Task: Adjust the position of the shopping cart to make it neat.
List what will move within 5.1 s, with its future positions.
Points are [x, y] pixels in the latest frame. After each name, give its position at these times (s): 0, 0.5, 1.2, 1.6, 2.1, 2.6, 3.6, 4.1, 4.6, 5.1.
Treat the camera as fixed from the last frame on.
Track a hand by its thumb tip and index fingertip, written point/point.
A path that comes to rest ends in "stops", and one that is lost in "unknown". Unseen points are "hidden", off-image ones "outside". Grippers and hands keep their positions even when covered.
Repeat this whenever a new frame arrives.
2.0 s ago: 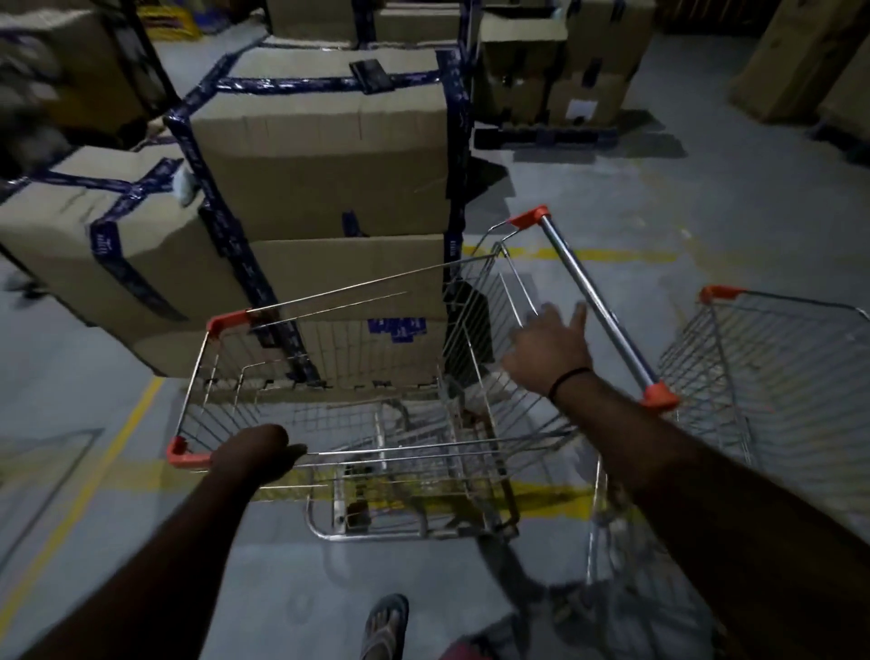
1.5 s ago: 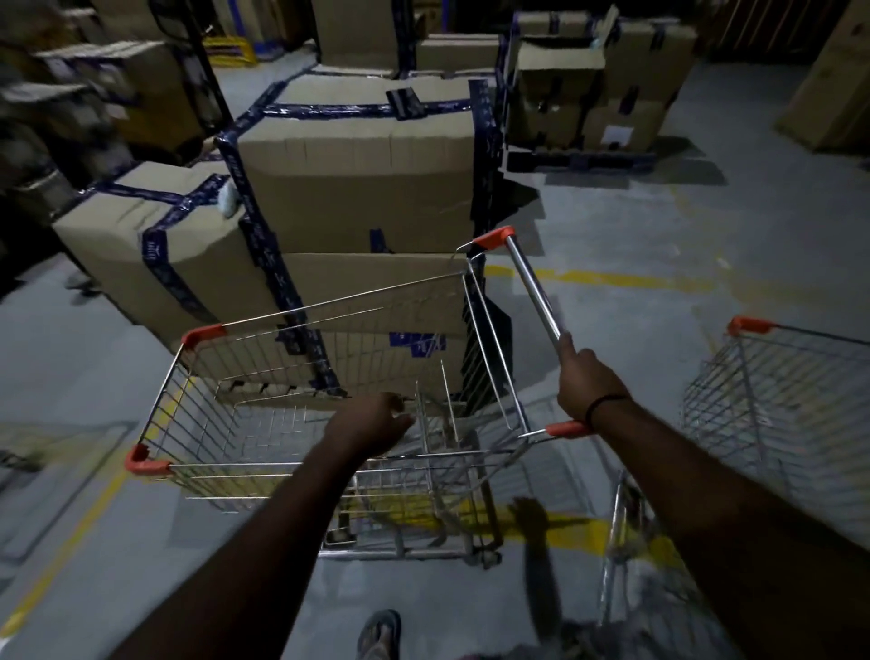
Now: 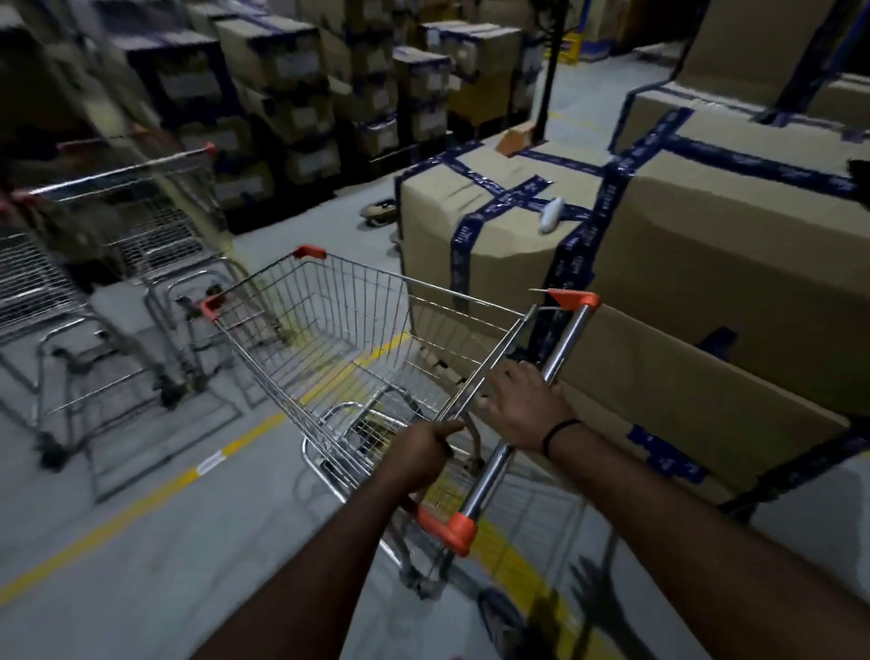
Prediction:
wire shopping cart with orange corners: [381, 381] [379, 352] [313, 344] [247, 360] [75, 414] outside outside outside outside outside
left hand: [435, 451]/[463, 424] [369, 439]/[393, 430] [340, 397]/[328, 450] [278, 424]/[266, 470] [91, 504]/[87, 535] outside outside outside outside outside
right hand: [482, 395]/[485, 381] [451, 360]/[439, 343] [365, 365]/[373, 362] [307, 380]/[326, 377] [143, 442]/[191, 426] [18, 433]/[68, 418] outside outside outside outside

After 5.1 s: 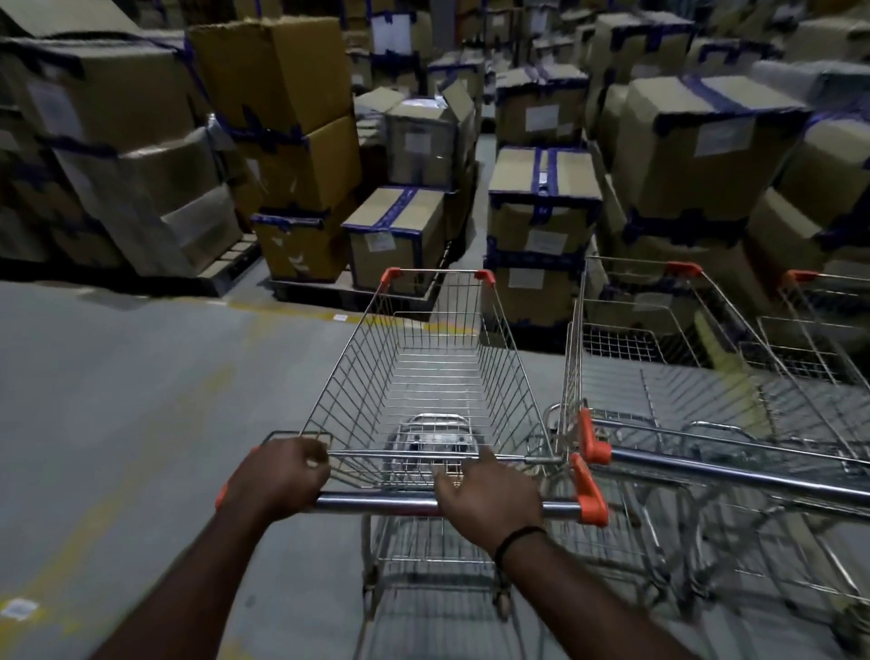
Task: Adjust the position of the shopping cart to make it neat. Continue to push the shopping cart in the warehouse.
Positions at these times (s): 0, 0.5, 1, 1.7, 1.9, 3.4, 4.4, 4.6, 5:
wire shopping cart with orange corners: [435, 404] [421, 347] [405, 341] [401, 356] [405, 359] [404, 353] outside outside hidden
left hand: [325, 469]/[327, 468] [338, 385]/[337, 386] [341, 371]/[340, 376] [347, 386]/[335, 401] [352, 387]/[340, 400] [396, 344]/[384, 354] unknown
right hand: [439, 469]/[471, 475] [422, 405]/[455, 419] [419, 394]/[450, 412] [430, 402]/[461, 424] [432, 402]/[465, 425] [390, 444]/[413, 420] unknown

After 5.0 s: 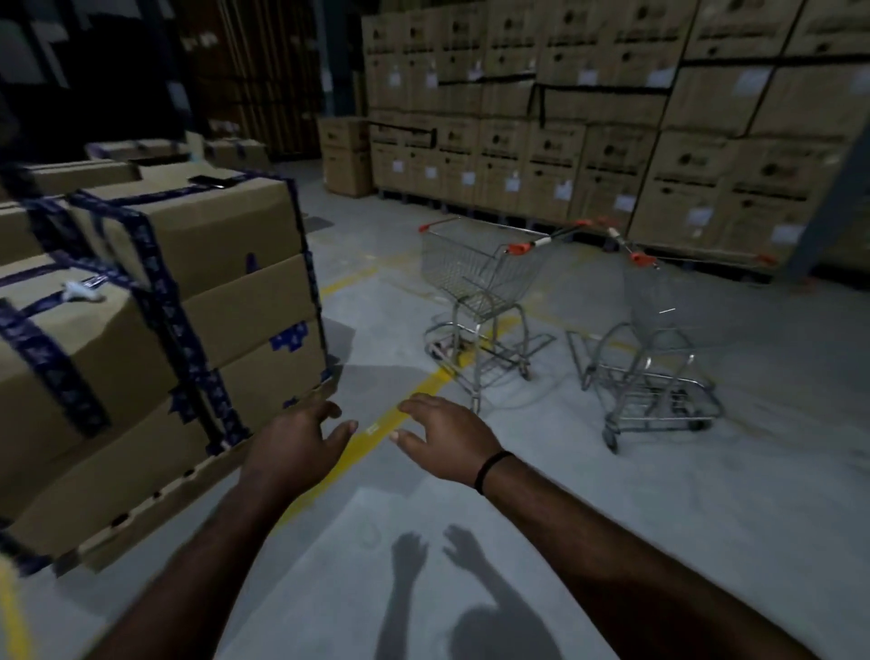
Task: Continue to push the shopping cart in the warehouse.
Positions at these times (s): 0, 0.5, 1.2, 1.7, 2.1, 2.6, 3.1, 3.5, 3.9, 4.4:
wire shopping cart with one orange front corner: [483, 286] [483, 286] [483, 286] [483, 286] [503, 214] [512, 221] [514, 230] [511, 238] [497, 243] [475, 261]
left hand: [357, 417]/[336, 412] [421, 341]/[409, 338] [511, 249]/[501, 253] [516, 223]/[511, 228] [530, 228]/[523, 231] [534, 241]/[521, 246] [541, 247]/[525, 259] [544, 254]/[520, 266] [538, 261]/[510, 280] [520, 280]/[495, 296]
right hand: [393, 430]/[403, 400] [454, 347]/[467, 331] [529, 249]/[534, 246] [537, 228]/[543, 224] [539, 224]/[543, 222] [545, 233]/[541, 238] [546, 243]/[539, 240] [541, 253]/[530, 250] [535, 253]/[513, 260] [512, 273]/[491, 275]

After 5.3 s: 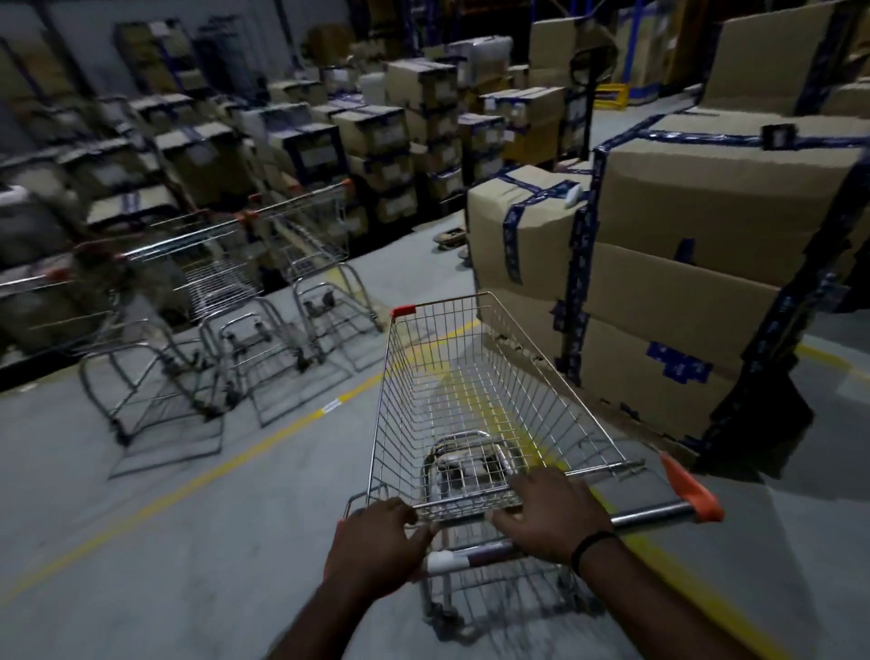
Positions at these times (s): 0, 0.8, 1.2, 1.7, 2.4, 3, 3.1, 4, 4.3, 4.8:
wire shopping cart with one orange front corner: [469, 422] [329, 399] [258, 396] [180, 380] [50, 360] outside outside outside outside outside
left hand: [436, 523]/[411, 518] [295, 495]/[286, 491] [240, 476]/[233, 483] [184, 451]/[176, 466] [64, 431]/[58, 447] outside outside outside outside outside
right hand: [492, 512]/[512, 487] [342, 473]/[371, 455] [289, 452]/[317, 437] [226, 420]/[248, 404] [110, 398]/[131, 393] outside outside outside outside outside

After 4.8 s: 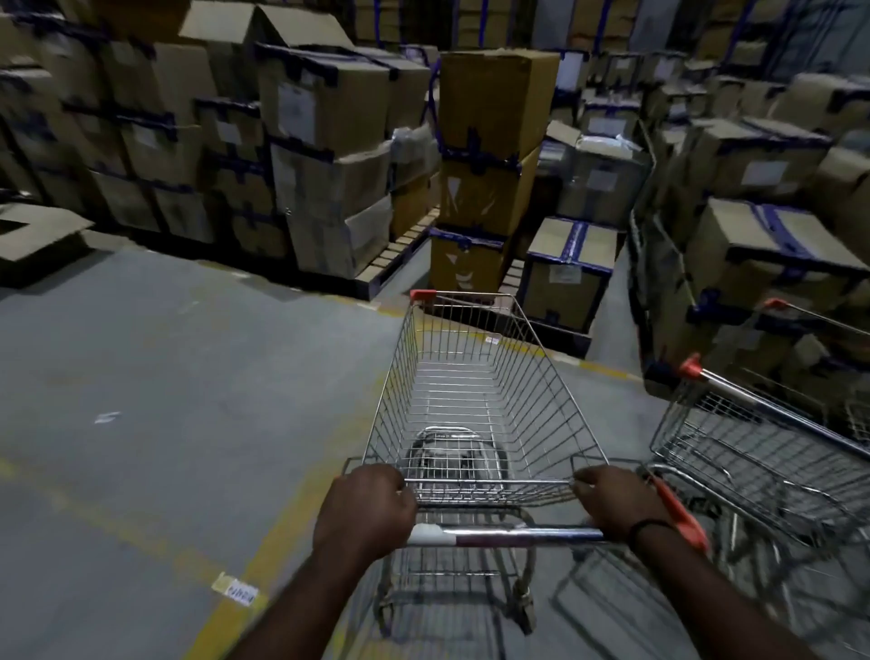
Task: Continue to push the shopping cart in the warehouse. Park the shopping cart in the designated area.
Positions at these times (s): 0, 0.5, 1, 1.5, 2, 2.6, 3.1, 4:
wire shopping cart with one orange front corner: [462, 419] [458, 352] [470, 300] [482, 260] [489, 251] [459, 293] hidden hidden
left hand: [405, 488]/[386, 500] [385, 399]/[373, 407] [407, 354]/[404, 358] [387, 351]/[381, 348] [345, 337]/[335, 331] [174, 408]/[133, 383] outside unknown
right hand: [574, 483]/[579, 490] [546, 421]/[540, 421] [493, 344]/[489, 349] [404, 313]/[406, 321] [372, 317]/[369, 319] [208, 380]/[196, 355] outside unknown

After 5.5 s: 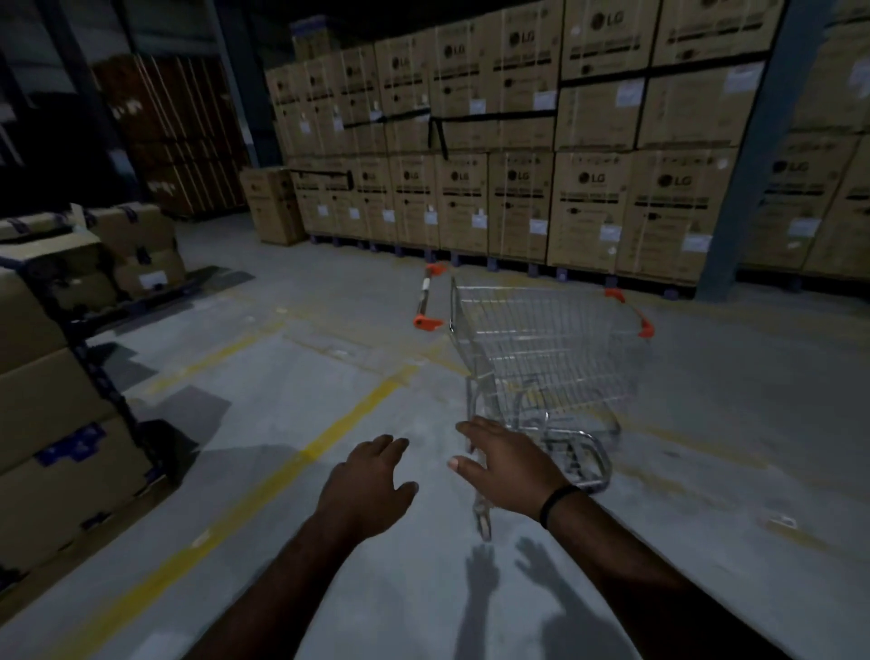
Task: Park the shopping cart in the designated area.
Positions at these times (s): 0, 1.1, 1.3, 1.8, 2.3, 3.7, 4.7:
wire shopping cart with white-labelled handle: [544, 361] [544, 361] [544, 361] [548, 362] [557, 381] [617, 372] [697, 427]
left hand: [416, 477]/[404, 429] [359, 305]/[357, 290] [359, 299]/[358, 286] [397, 276]/[403, 264] [421, 287]/[429, 291] [500, 262]/[507, 276] [591, 276]/[599, 288]
right hand: [450, 455]/[458, 416] [380, 284]/[390, 274] [381, 284]/[394, 277] [407, 297]/[426, 280] [424, 294]/[439, 290] [489, 257]/[496, 282] [578, 274]/[569, 287]

